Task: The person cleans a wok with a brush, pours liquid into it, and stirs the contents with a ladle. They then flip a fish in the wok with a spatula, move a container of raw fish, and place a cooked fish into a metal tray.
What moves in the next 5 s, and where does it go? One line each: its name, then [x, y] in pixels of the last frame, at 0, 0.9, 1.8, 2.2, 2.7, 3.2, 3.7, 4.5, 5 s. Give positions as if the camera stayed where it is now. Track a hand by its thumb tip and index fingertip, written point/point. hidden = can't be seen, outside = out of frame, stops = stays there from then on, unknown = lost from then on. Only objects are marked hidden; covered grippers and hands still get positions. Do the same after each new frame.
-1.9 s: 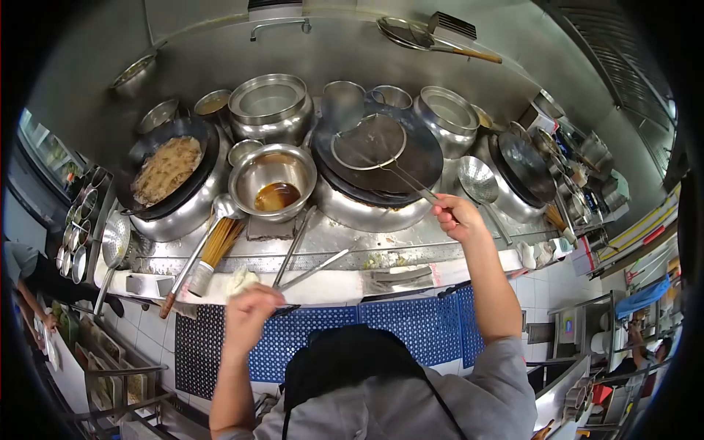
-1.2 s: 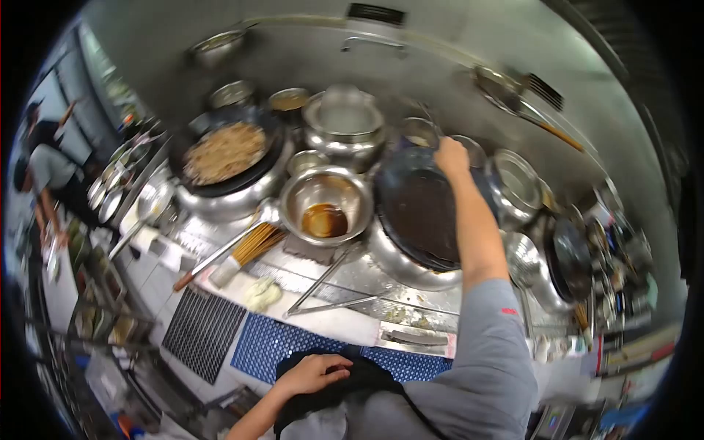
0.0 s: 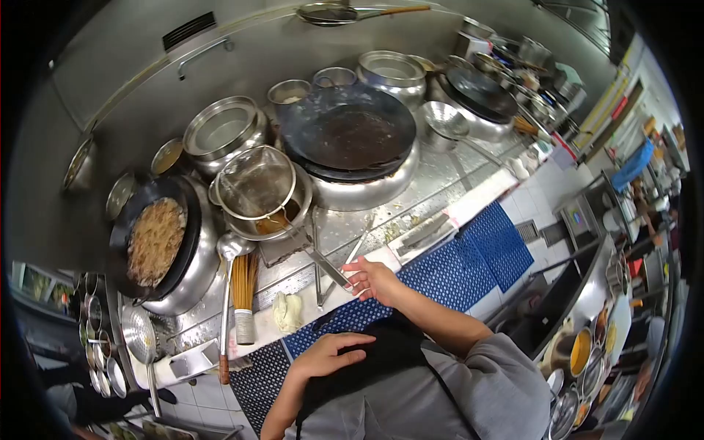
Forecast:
long-handled wire mesh strainer: [259, 185] [259, 185] [259, 185] [259, 185] [259, 185] [259, 185] [268, 175] [324, 176] [330, 169]
small steel bowl: hidden [618, 315] [602, 326] [608, 303] [532, 203] [331, 219] [236, 230] [276, 180] [215, 191]
golden-brown half chicken: hidden [602, 322] [602, 322] [606, 297] [514, 203] [299, 218] [224, 226] [306, 180] [320, 170]
left hand: [366, 355]/[374, 338] [532, 311]/[532, 306] [501, 285]/[499, 286] [508, 290]/[506, 288] [493, 265]/[490, 247] [302, 250]/[308, 260] [209, 247]/[217, 257] [240, 168]/[234, 167] [178, 207]/[176, 217]
right hand: [360, 258]/[345, 269] [562, 276]/[558, 270] [595, 330]/[590, 327] [596, 305]/[595, 306] [515, 231]/[517, 238] [340, 253]/[341, 249] [367, 262]/[361, 262] [437, 268]/[430, 270] [447, 258]/[441, 260]

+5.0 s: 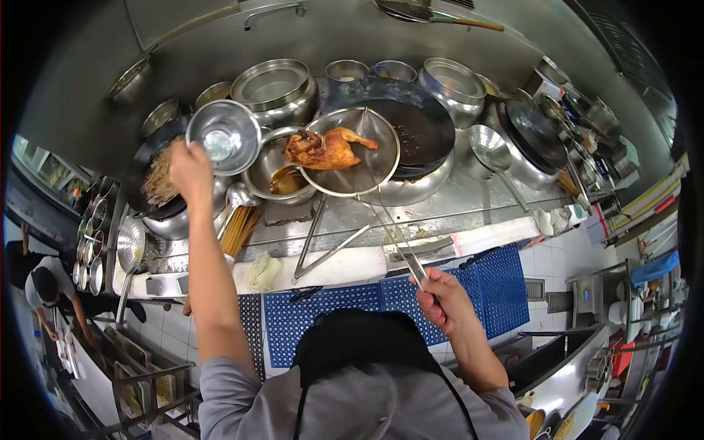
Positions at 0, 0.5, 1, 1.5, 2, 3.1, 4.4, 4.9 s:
long-handled wire mesh strainer: [352, 154] [404, 123] [415, 103] [389, 118] [393, 135] stops
small steel bowl: [223, 137] [244, 201] [234, 223] [240, 221] [405, 233] [558, 345] hidden hidden
golden-brown half chicken: [326, 148] [384, 129] [382, 123] [380, 130] hidden hidden hidden hidden
left hand: [194, 143]/[190, 151] [203, 213]/[205, 228] [194, 240]/[199, 254] [204, 240]/[208, 253] [360, 227]/[351, 238] [456, 320]/[454, 323] [496, 359]/[493, 360] [464, 325]/[464, 323]
right hand: [424, 279]/[417, 279] [446, 194]/[443, 195] [446, 171]/[444, 168] [441, 181]/[441, 170] [452, 245]/[442, 250] [549, 371]/[544, 377] outside [592, 358]/[593, 356]

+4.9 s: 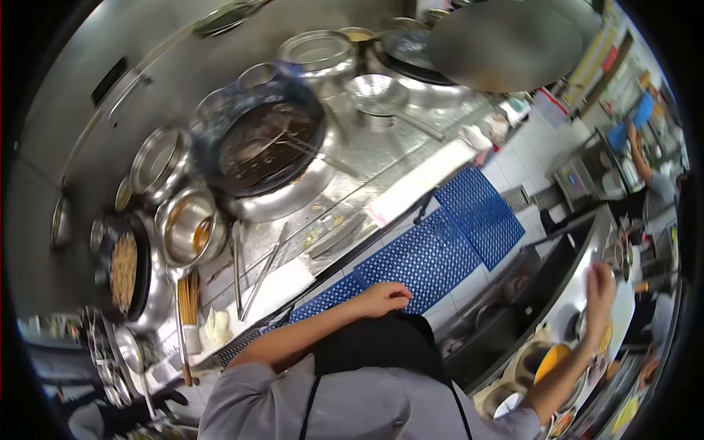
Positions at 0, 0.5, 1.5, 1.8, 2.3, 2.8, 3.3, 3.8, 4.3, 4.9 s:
long steel wok spatula: hidden hidden hidden hidden hidden hidden hidden [111, 335] [108, 317] [78, 330]
left hand: [407, 303]/[410, 299] [297, 307]/[303, 301] [290, 330]/[293, 322] [246, 357]/[243, 343] [190, 381]/[183, 369] [166, 375]/[164, 365] [156, 382]/[154, 373] [116, 345]/[116, 345] [114, 332]/[114, 334] [104, 350]/[106, 351]
right hand: [592, 278]/[594, 272] [330, 178]/[316, 159] [335, 168]/[337, 156] [262, 243]/[262, 241] [177, 355]/[186, 352] [162, 341]/[169, 338] [186, 374]/[191, 371] [179, 383]/[185, 381] [188, 396]/[194, 394] [159, 392]/[160, 387]

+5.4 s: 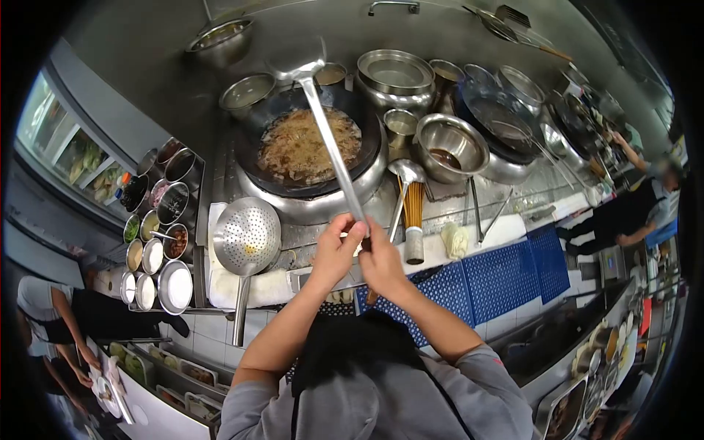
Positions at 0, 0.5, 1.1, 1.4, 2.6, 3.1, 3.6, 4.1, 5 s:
long steel wok spatula: [329, 143] [362, 138] [330, 141] [312, 139] [381, 135] [362, 152] [365, 139] [372, 124] [322, 131]
left hand: [360, 226]/[360, 220] [337, 293]/[342, 285] [305, 313]/[313, 305] [307, 316]/[315, 307] [307, 323]/[310, 312] [324, 320]/[330, 309] [306, 326]/[313, 314] [309, 327]/[316, 315] [311, 328]/[318, 318]
right hand: [364, 247]/[367, 214] [380, 176]/[379, 166] [350, 179]/[350, 177] [332, 170]/[334, 167] [427, 128]/[431, 133] [398, 174]/[400, 164] [422, 158]/[421, 145] [421, 144]/[422, 130] [374, 164]/[379, 151]

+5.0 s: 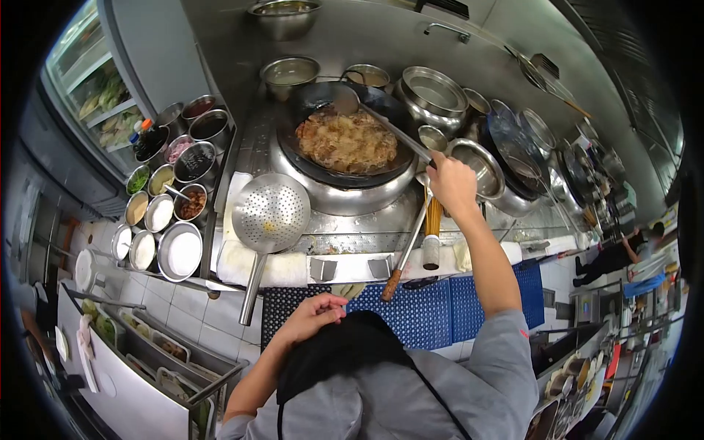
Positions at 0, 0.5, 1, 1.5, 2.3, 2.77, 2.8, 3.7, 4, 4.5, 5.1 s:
long steel wok spatula: [391, 129] [433, 169] [444, 196] [452, 170] [400, 135] [374, 162] [375, 162] [376, 161] [388, 129] [361, 132] [384, 177]
left hand: [341, 314]/[346, 305] [385, 317]/[384, 303] [397, 298]/[393, 286] [398, 301]/[391, 303] [329, 318]/[328, 308] [336, 318]/[338, 303] [336, 318]/[338, 304] [336, 317]/[340, 303] [342, 320]/[347, 304] [338, 322]/[344, 304] [347, 324]/[355, 308]
right hand: [431, 171]/[436, 160] [455, 232]/[461, 228] [468, 263]/[464, 258] [467, 239]/[466, 234] [418, 181]/[421, 167] [409, 217]/[410, 200] [409, 214]/[410, 198] [415, 207]/[416, 189] [408, 174]/[407, 166] [387, 171]/[388, 157] [434, 223]/[431, 208]

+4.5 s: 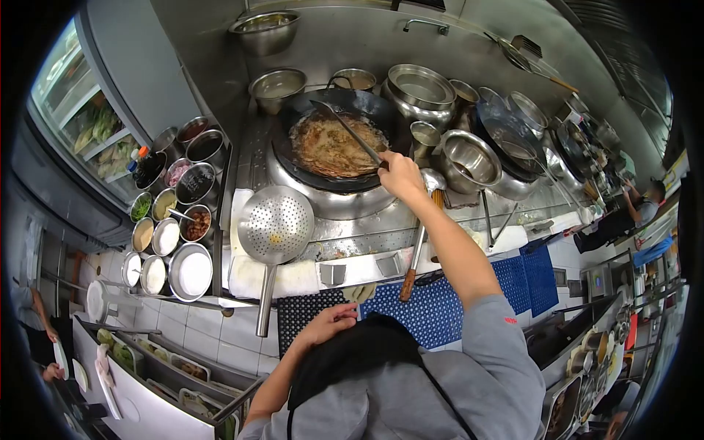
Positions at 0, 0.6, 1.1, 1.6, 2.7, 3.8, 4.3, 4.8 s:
long steel wok spatula: [354, 135] [381, 177] [387, 144] [350, 154] [394, 181] [438, 137] [409, 173] [388, 172]
left hand: [353, 323]/[357, 306] [363, 325]/[368, 308] [357, 326]/[362, 308] [353, 325]/[358, 308] [356, 325]/[361, 308] [356, 328]/[361, 313] [337, 326]/[337, 317] [334, 326]/[332, 319]
right hand: [384, 170]/[383, 157] [436, 215]/[431, 201] [426, 189]/[423, 171] [392, 187]/[384, 170] [446, 227]/[443, 209] [458, 105]/[458, 128] [435, 185]/[429, 182] [400, 202]/[403, 188]

